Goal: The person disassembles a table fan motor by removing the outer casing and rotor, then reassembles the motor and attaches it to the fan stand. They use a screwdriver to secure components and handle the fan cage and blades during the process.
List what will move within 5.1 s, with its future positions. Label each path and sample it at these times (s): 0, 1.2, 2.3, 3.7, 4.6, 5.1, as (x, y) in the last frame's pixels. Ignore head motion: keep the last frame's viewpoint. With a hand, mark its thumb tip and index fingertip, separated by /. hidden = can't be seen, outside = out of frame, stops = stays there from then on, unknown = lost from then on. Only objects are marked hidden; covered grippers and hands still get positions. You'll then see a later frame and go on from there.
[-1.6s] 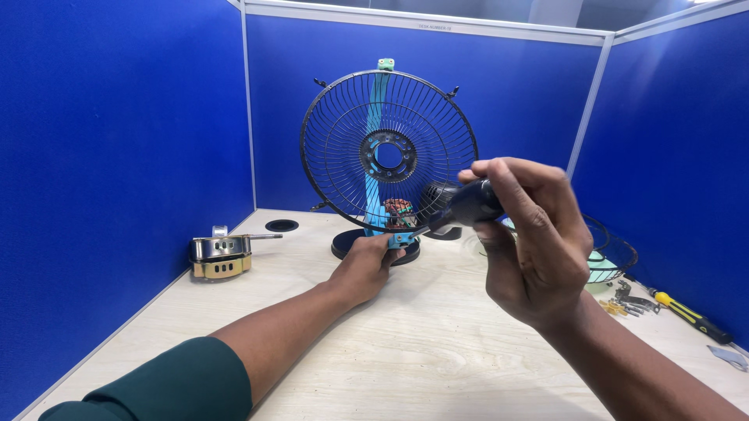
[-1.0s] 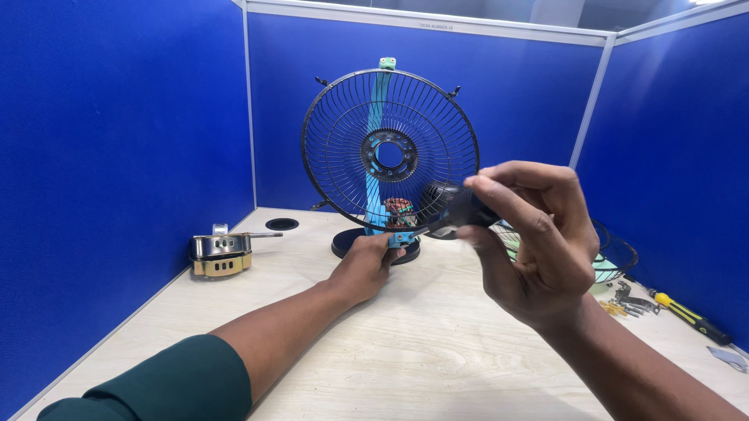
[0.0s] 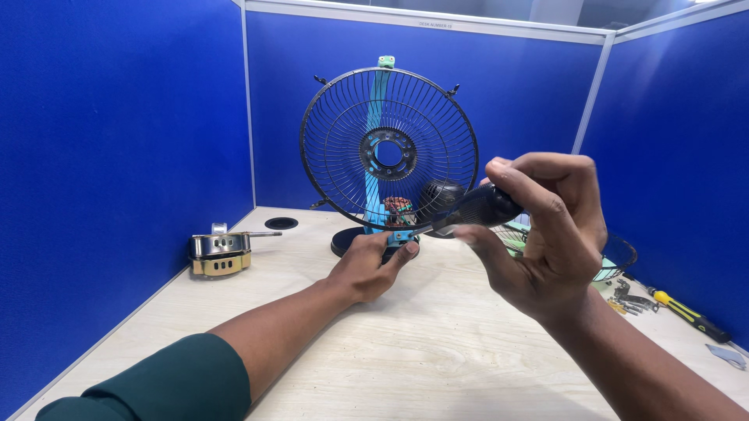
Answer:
right hand: (451, 224)/(489, 157) (484, 219)/(496, 168) (449, 237)/(479, 176) (462, 200)/(515, 139) (455, 221)/(517, 180) (454, 208)/(527, 163)

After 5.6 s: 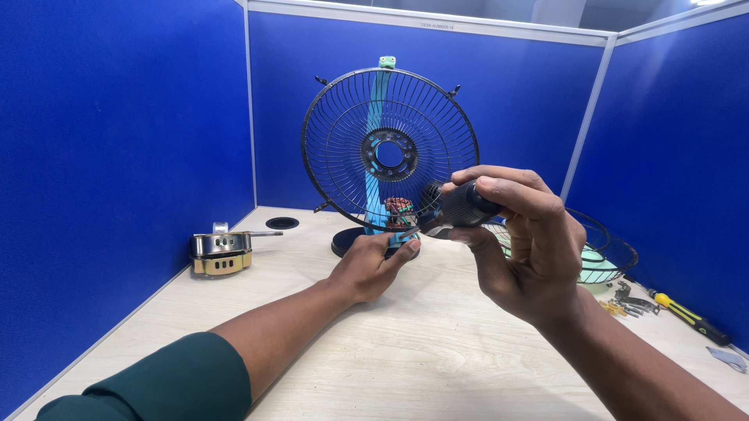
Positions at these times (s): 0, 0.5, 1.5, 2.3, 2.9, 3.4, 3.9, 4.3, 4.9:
right hand: (455, 223)/(484, 181) (458, 232)/(487, 189) (470, 223)/(478, 178) (450, 240)/(472, 186) (467, 222)/(478, 174) (443, 236)/(458, 179) (475, 218)/(479, 167) (454, 239)/(473, 178) (476, 215)/(473, 171)

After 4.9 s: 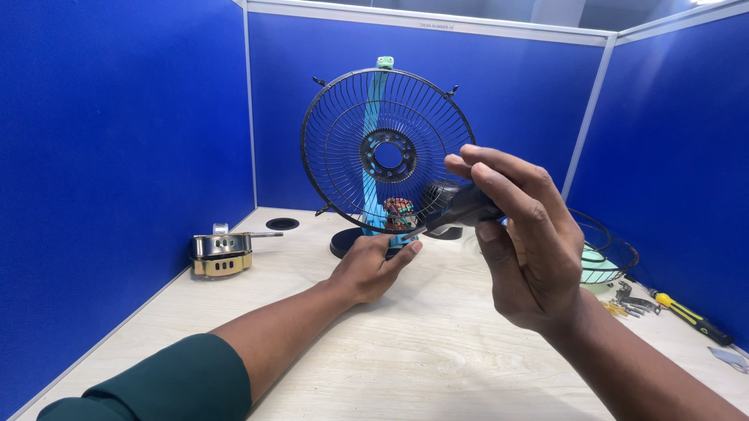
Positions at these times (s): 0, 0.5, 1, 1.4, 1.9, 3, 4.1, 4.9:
black-handled screwdriver: (460, 210) (459, 218) (459, 213) (462, 211) (454, 221) (460, 245) (460, 241) (455, 221)
right hand: (477, 215)/(474, 171) (448, 236)/(469, 174) (451, 238)/(469, 180) (475, 219)/(487, 170) (434, 262)/(467, 194) (476, 257)/(489, 243) (431, 283)/(462, 201) (451, 233)/(463, 194)

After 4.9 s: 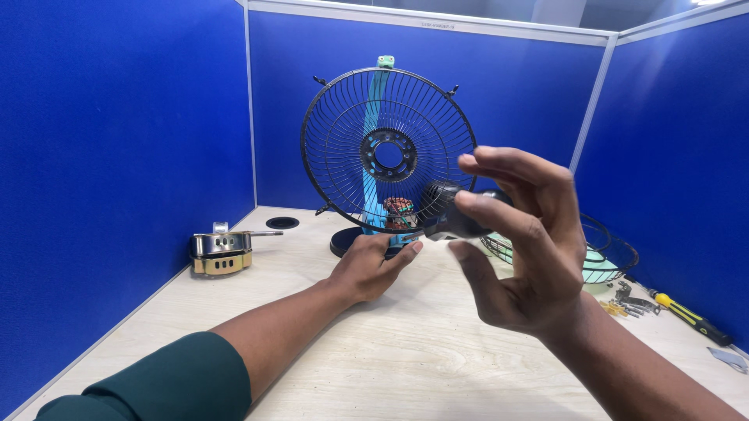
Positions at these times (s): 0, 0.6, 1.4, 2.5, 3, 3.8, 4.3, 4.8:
black-handled screwdriver: (456, 220) (468, 210) (471, 211) (513, 190) (459, 267) (498, 302) stops
left hand: (422, 243)/(399, 269) (425, 241)/(403, 269) (427, 241)/(402, 271) (425, 241)/(407, 267) (420, 246)/(401, 265) (429, 249)/(407, 255) (432, 252)/(402, 265) (433, 253)/(401, 270)
right hand: (452, 232)/(464, 193) (477, 220)/(486, 177) (476, 219)/(502, 163) (522, 181)/(566, 126) (463, 286)/(439, 257) (420, 246)/(431, 241) (435, 234)/(444, 236) (488, 255)/(500, 259)

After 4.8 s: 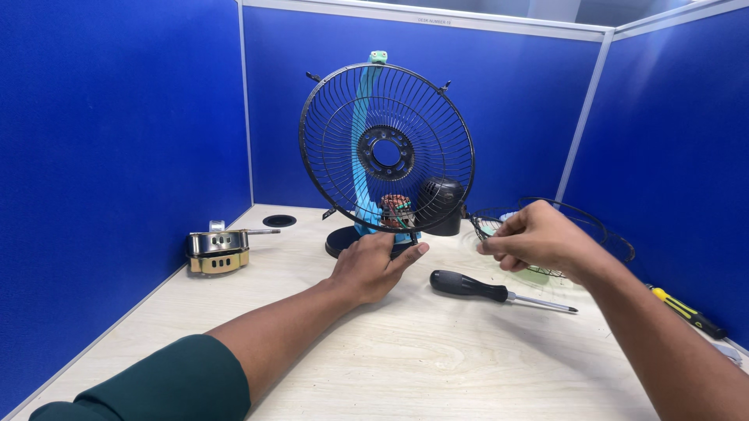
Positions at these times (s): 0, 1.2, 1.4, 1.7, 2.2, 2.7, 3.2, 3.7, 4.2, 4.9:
black-handled screwdriver: (494, 294) (494, 294) (494, 294) (494, 294) (463, 273) (467, 238) (467, 234) (465, 230) (504, 207) (504, 215)
blue fan stand with black wire cage: (386, 157) (384, 157) (384, 157) (383, 156) (389, 159) (436, 179) (434, 200) (388, 209) (365, 242) (363, 253)
left hand: (428, 247)/(396, 265) (428, 250)/(395, 269) (426, 249)/(396, 270) (406, 225)/(393, 255) (397, 230)/(398, 242) (400, 250)/(401, 247) (359, 223)/(354, 246) (320, 204)/(309, 219) (303, 219)/(293, 210) (339, 217)/(341, 197)
right hand: (483, 248)/(495, 252) (631, 283)/(631, 283) (584, 283)/(590, 281) (494, 297)/(492, 267) (474, 290)/(440, 253) (465, 250)/(463, 206) (463, 249)/(466, 204) (459, 244)/(463, 203) (498, 199)/(524, 165) (496, 214)/(519, 185)

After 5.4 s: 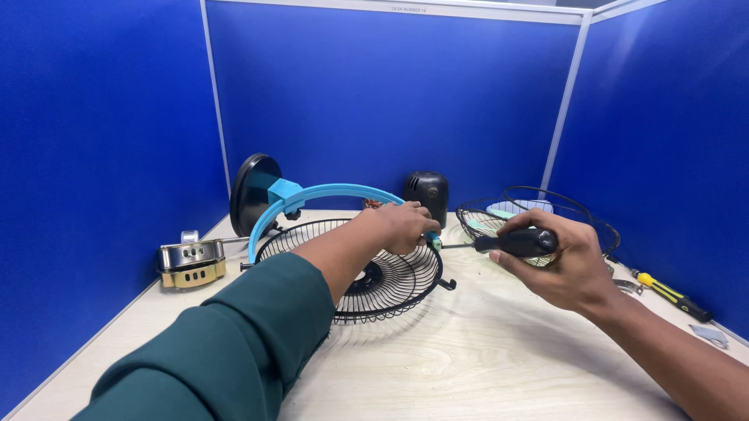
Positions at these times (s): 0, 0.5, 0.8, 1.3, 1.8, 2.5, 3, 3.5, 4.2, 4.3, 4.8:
black-handled screwdriver: (501, 243) (492, 271) (477, 273) (463, 274) (465, 272) (461, 271) (462, 271) (458, 266) stops
left hand: (418, 244)/(440, 230) (402, 239)/(414, 228) (411, 230)/(416, 228) (411, 232)/(412, 230) stops
right hand: (492, 256)/(504, 234) (509, 289)/(515, 276) (487, 290)/(491, 285) (473, 289)/(476, 287) (476, 298)/(474, 290) (479, 291)/(473, 301) (484, 301)/(476, 271) (476, 294)/(453, 266) (483, 303)/(480, 275) (492, 295)/(458, 264) (488, 298)/(460, 269)

